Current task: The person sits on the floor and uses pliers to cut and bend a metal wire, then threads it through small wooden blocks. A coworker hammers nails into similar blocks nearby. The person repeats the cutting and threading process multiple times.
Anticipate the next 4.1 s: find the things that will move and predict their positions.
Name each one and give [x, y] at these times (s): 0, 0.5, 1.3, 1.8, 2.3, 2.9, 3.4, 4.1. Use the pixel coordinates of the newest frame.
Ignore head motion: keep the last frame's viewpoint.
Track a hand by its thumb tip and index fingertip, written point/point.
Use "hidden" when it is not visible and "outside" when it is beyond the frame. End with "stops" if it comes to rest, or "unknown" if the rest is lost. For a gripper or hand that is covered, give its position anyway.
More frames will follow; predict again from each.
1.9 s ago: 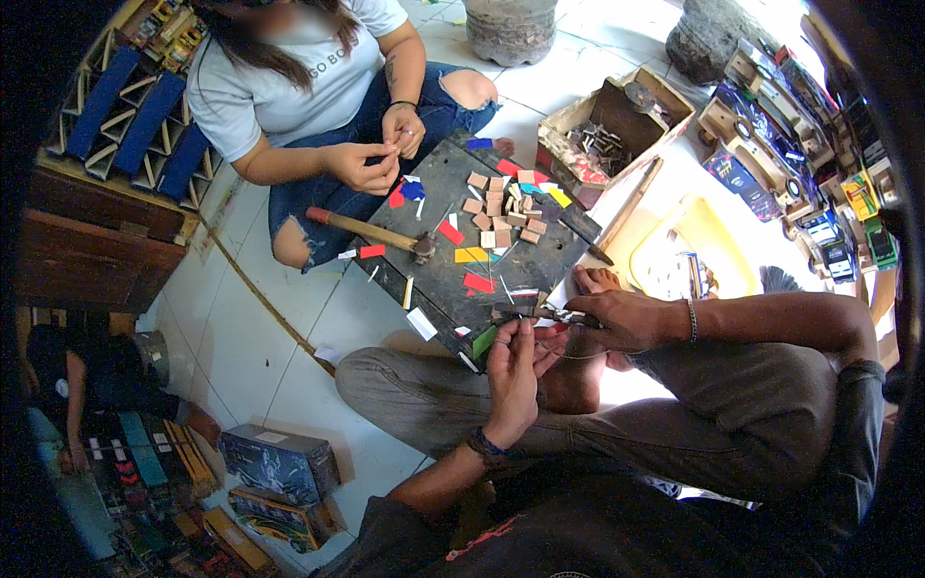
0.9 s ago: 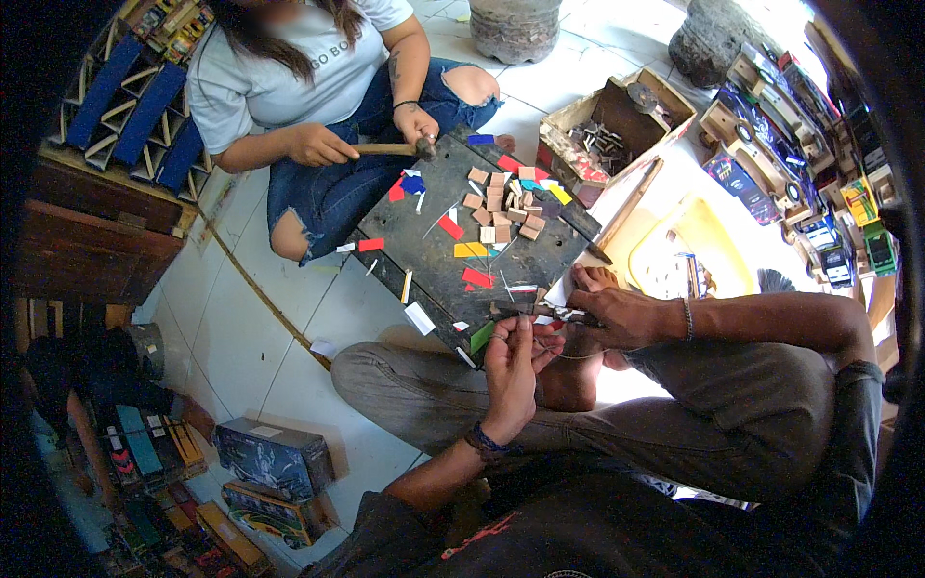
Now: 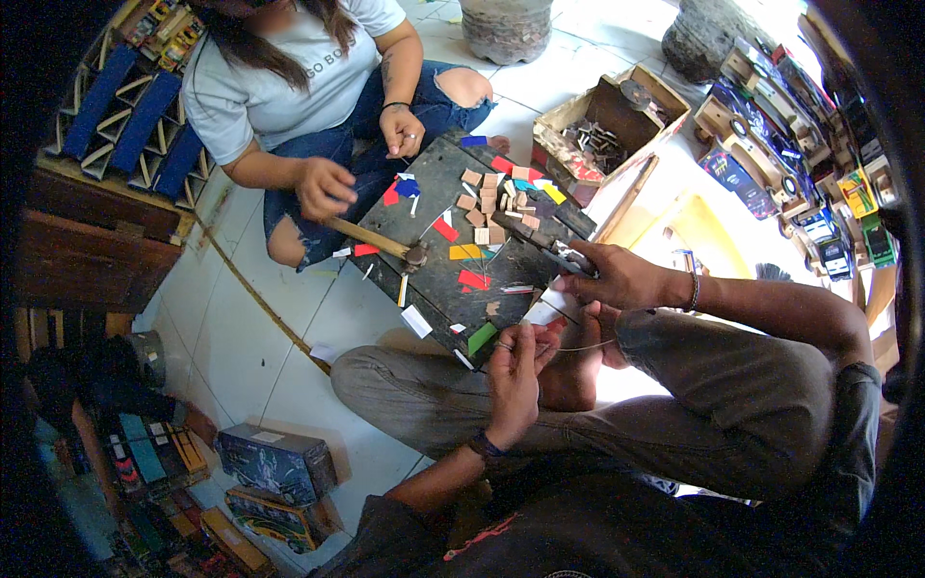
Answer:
metal cutting pliers: [561, 254] [564, 287] [596, 200] [606, 218] [588, 252] [592, 265] stops
thin metal wire piece: [556, 347] [541, 329] [557, 211] [561, 222] [537, 281] [554, 274] stops
left hand: [522, 329]/[539, 330] [516, 315]/[530, 317] [553, 211]/[562, 204] [568, 235]/[569, 230] [534, 287]/[534, 284] [546, 285]/[554, 279] stops
right hand: [562, 290]/[562, 266] [578, 340]/[573, 310] [604, 239]/[597, 208] [616, 263]/[610, 245] [611, 266]/[607, 249] [607, 287]/[599, 276] [607, 281]/[588, 266] [601, 288]/[586, 265]

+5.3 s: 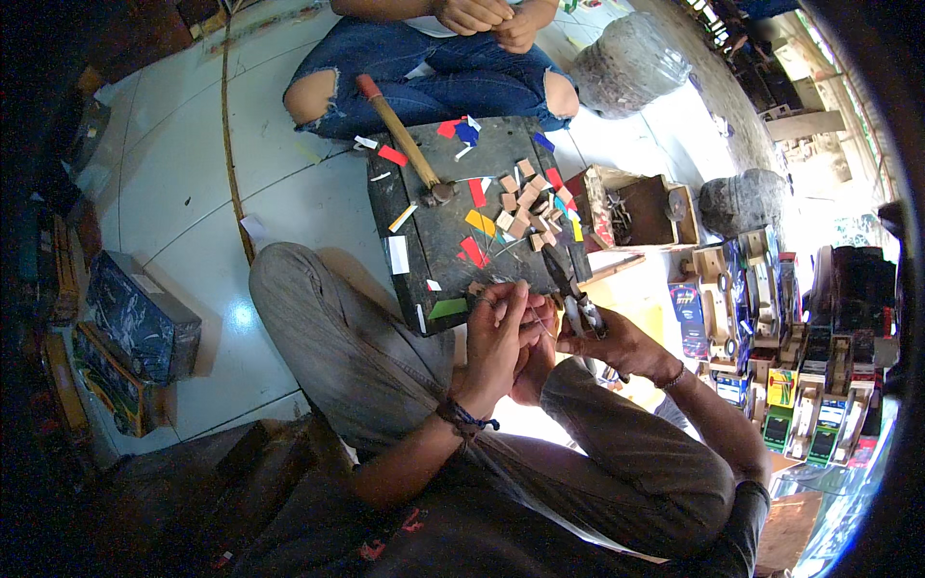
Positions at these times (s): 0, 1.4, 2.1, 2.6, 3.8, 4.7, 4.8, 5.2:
metal cutting pliers: [577, 301] [570, 304] [565, 303] [556, 302] [580, 313] [569, 233] [562, 223] [549, 231]
thin metal wire piece: [538, 318] [542, 301] [540, 300] [538, 302] [544, 316] [537, 224] [531, 219] [526, 263]
left hand: [522, 288]/[522, 290] [542, 306]/[544, 304] [539, 305]/[541, 304] [536, 307]/[535, 304] [533, 306]/[540, 300] [541, 239]/[535, 219] [557, 271]/[548, 252] [542, 279]/[555, 289]
right hand: [568, 345]/[559, 323] [587, 324]/[586, 315] [575, 325]/[579, 316] [559, 320]/[561, 302] [579, 345]/[572, 314] [564, 270]/[561, 252] [559, 261]/[555, 244] [554, 263]/[546, 244]

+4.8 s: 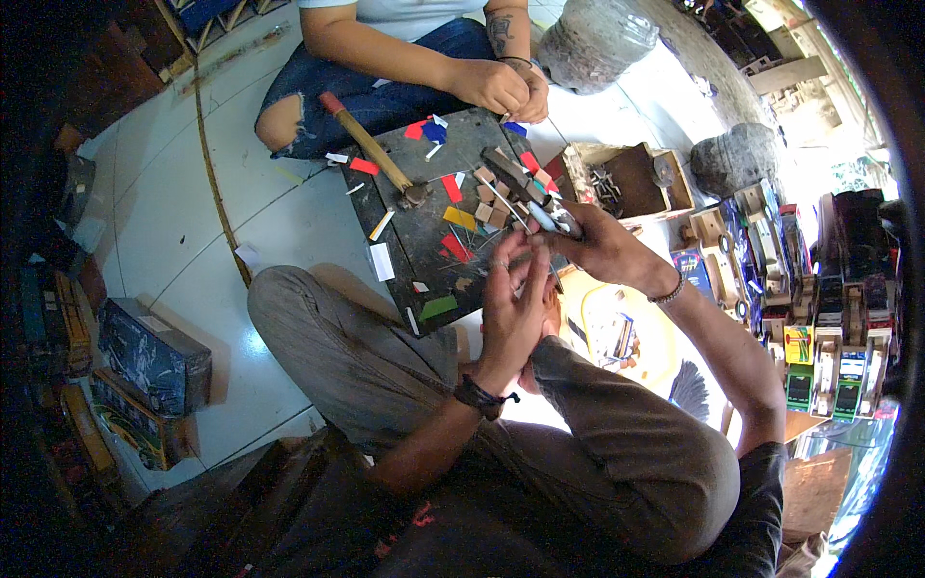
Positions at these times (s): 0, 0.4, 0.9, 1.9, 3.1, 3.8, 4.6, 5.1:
metal cutting pliers: [541, 207] [529, 217] [561, 254] [533, 253] [529, 257] [570, 237] [561, 281] [558, 282]
thin metal wire piece: [509, 207] [511, 252] [510, 257] [510, 264] [506, 272] [516, 266] [533, 280] [532, 279]
left hand: [541, 255]/[532, 237] [528, 266]/[545, 274] [506, 260]/[517, 266] [513, 273]/[512, 268] [502, 282]/[507, 283] [531, 278]/[546, 275] [530, 287]/[541, 287] [528, 287]/[541, 290]
right hand: [543, 245]/[538, 229] [538, 248]/[529, 230] [571, 271]/[568, 250] [548, 273]/[554, 264] [539, 282]/[532, 251] [573, 263]/[573, 256] [576, 295]/[564, 277] [567, 300]/[560, 283]

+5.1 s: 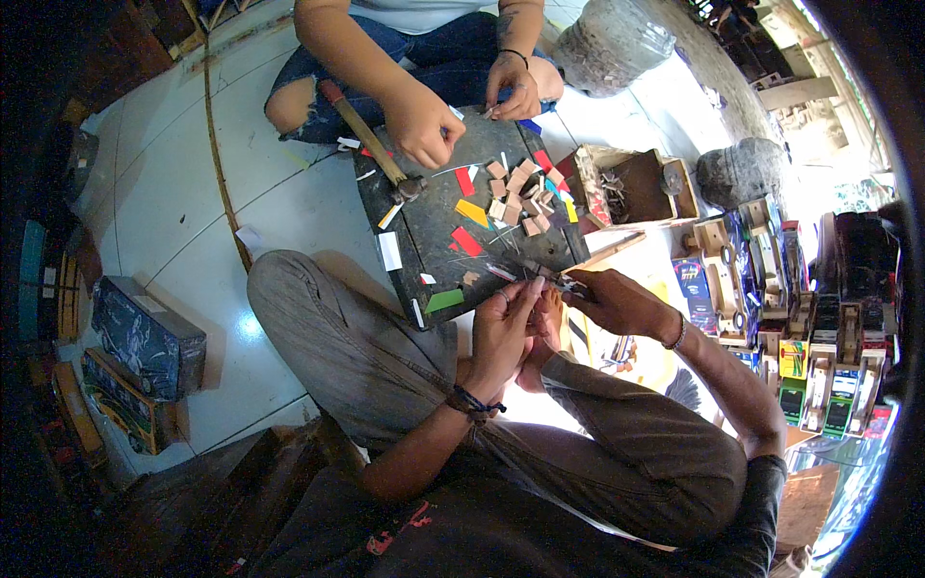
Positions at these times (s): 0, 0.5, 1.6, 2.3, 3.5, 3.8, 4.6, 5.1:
right hand: [572, 301]/[566, 283] [566, 296]/[568, 284] [566, 293]/[573, 275] [559, 320]/[551, 298] [581, 304]/[575, 281] [581, 307]/[573, 286] [577, 307]/[572, 289] [568, 311]/[565, 288]

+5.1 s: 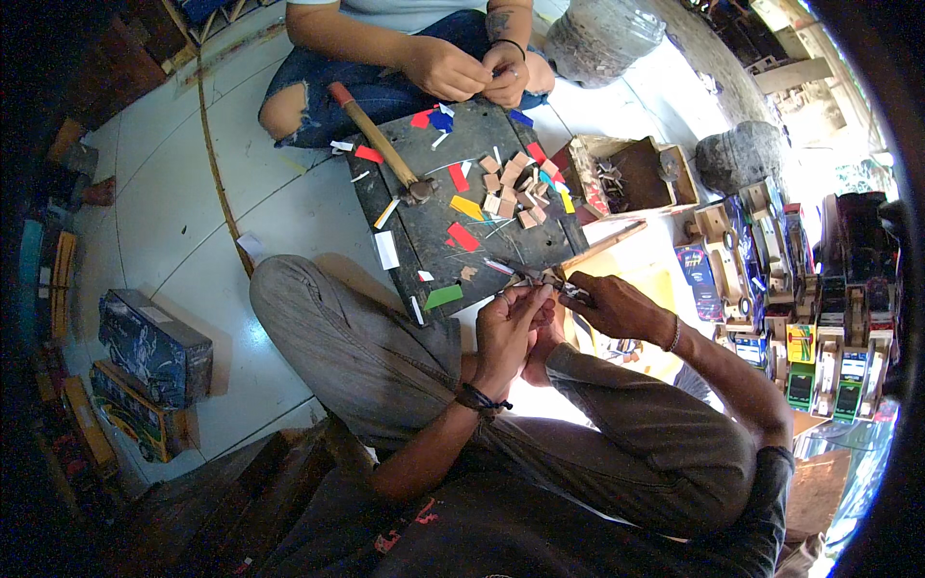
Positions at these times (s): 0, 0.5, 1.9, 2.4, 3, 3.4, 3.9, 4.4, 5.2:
metal cutting pliers: [558, 286] [555, 286] [595, 241] [565, 246] [572, 272] [560, 272] [556, 264] stops
thin metal wire piece: [541, 288] [540, 287] [562, 252] [527, 261] [528, 267] [532, 270] [532, 269] [528, 268] [524, 273]
left hand: [542, 293]/[545, 293] [540, 294]/[542, 294] [571, 302]/[575, 297] [534, 278]/[548, 292] [533, 278]/[545, 292] [535, 278]/[546, 292] [533, 279]/[545, 294] [532, 278]/[545, 295] [527, 281]/[550, 288]
right hand: [569, 303]/[566, 279] [561, 306]/[564, 281] [576, 270]/[577, 258] [573, 262]/[570, 235] [584, 291]/[578, 270] [576, 293]/[570, 270] [573, 286]/[571, 268] [562, 291]/[565, 272] [581, 261]/[577, 236]

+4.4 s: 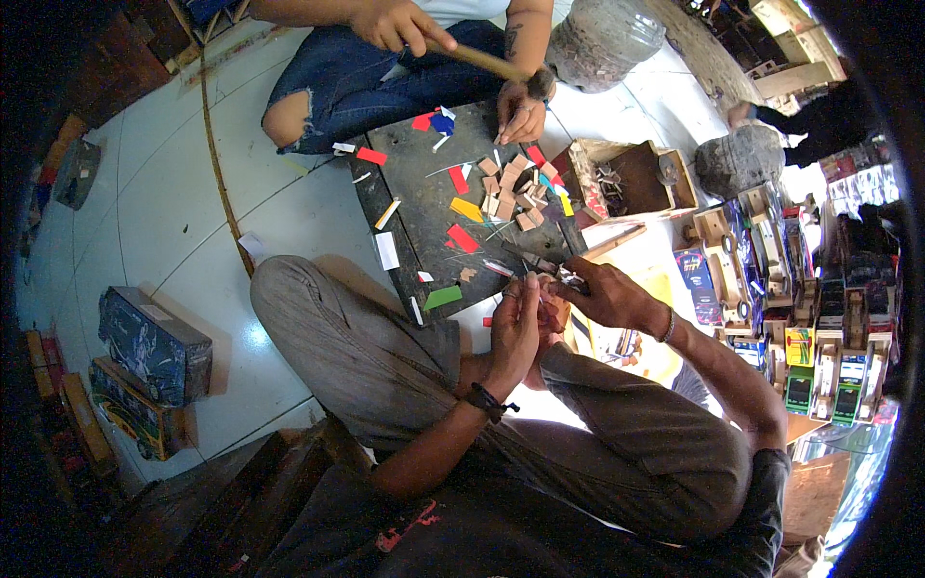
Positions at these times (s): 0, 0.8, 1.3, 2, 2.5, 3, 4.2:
metal cutting pliers: [552, 269] [551, 262] [588, 257] [637, 351] [614, 456] [574, 465] [695, 485]
thin metal wire piece: [528, 270] [523, 275] [535, 283] [574, 300] [578, 289] [590, 271] hidden
coil of metal wire: hidden hidden hidden hidden [549, 508] [554, 510] [678, 473]
left hand: [531, 280]/[544, 297] [526, 283]/[549, 291] [538, 288]/[547, 291] [574, 305]/[578, 292] [594, 292]/[589, 276] [595, 282]/[592, 262] [655, 422]/[678, 397]
right hand: [561, 293]/[564, 275] [580, 264]/[576, 239] [589, 280]/[588, 260] [620, 367]/[622, 364] [603, 473]/[616, 471] [566, 473]/[576, 474] [688, 509]/[705, 498]

